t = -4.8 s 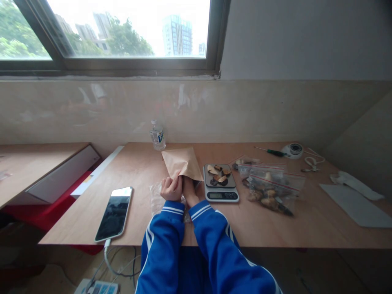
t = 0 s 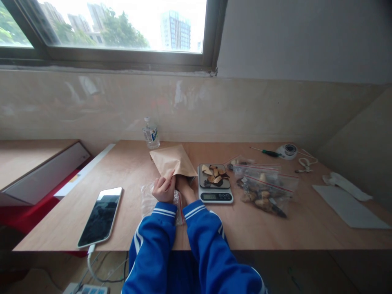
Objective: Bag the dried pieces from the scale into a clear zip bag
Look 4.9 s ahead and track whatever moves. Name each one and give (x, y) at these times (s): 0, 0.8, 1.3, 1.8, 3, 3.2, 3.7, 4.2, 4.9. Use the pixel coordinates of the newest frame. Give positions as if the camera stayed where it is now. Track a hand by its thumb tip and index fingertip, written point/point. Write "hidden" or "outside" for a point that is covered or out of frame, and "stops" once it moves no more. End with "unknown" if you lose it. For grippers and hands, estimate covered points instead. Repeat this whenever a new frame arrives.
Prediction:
clear zip bag: (148, 198) (148, 198) (148, 198) (148, 198) (148, 198) (148, 198) (148, 198) (148, 198) (157, 204)
tan dried slice: hidden (178, 186) (204, 183) (205, 179) hidden hidden hidden hidden hidden
left hand: (172, 176)/(173, 171) (172, 174)/(171, 169) (172, 174)/(172, 170) (172, 174)/(172, 169) (173, 174)/(172, 169) (171, 174)/(171, 169) (172, 174)/(171, 169) (167, 174)/(158, 164) (181, 202)/(176, 205)
right hand: (174, 174)/(173, 172) (180, 191)/(175, 186) (211, 188)/(206, 181) (206, 183)/(201, 179) (197, 197)/(194, 196) (185, 174)/(184, 170) (185, 223)/(176, 224) (185, 227)/(175, 228) (188, 227)/(178, 231)

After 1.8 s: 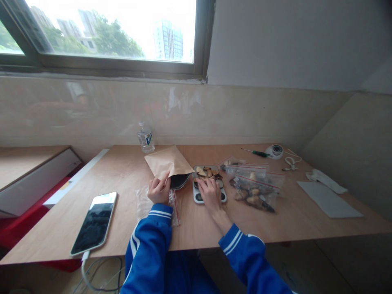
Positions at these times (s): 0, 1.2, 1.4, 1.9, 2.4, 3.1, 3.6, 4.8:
clear zip bag: (144, 203) (144, 203) (144, 203) (144, 203) (144, 203) (152, 207) (171, 204) (175, 190)
left hand: (168, 177)/(167, 172) (168, 177)/(167, 171) (167, 176)/(166, 171) (167, 176)/(167, 172) (163, 177)/(153, 167) (177, 203)/(172, 207) (185, 208)/(182, 216) (181, 181)/(181, 191)
right hand: (200, 184)/(196, 180) (192, 197)/(189, 196) (180, 176)/(179, 172) (181, 223)/(171, 225) (181, 227)/(171, 229) (183, 228)/(174, 231) (186, 211)/(185, 208) (212, 180)/(211, 174)

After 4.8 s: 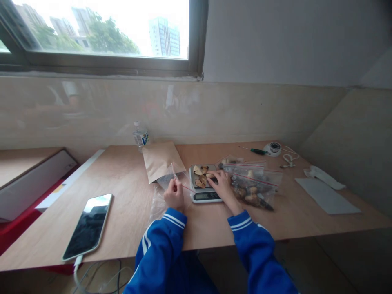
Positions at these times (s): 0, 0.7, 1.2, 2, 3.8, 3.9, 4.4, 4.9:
clear zip bag: (171, 190) (169, 190) (167, 190) (167, 191) (171, 188) (176, 186) (190, 184) (196, 190)
bunch of dried pieces: (205, 176) (200, 174) (199, 173) (187, 174) (178, 178) (177, 187) (190, 191) (194, 197)
left hand: (177, 181)/(177, 191) (174, 180)/(177, 189) (170, 182)/(175, 189) (170, 182)/(175, 190) (170, 183)/(178, 185) (169, 183)/(177, 183) (169, 181)/(175, 173) (175, 181)/(180, 187)
right hand: (209, 179)/(207, 173) (201, 162)/(200, 163) (196, 175)/(201, 165) (180, 171)/(181, 163) (182, 181)/(181, 174) (192, 173)/(188, 172) (209, 172)/(203, 169) (216, 181)/(206, 179)

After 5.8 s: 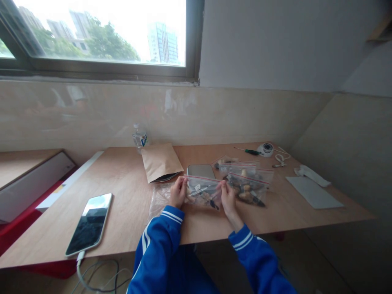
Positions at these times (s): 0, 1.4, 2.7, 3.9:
clear zip bag: (203, 192) (208, 195) (208, 196) (206, 199)
left hand: (187, 180)/(189, 182) (193, 183)/(191, 184) (196, 186)/(196, 185) (199, 188)/(198, 188)
right hand: (225, 182)/(218, 190) (229, 184)/(225, 187) (222, 186)/(220, 186) (216, 189)/(214, 188)

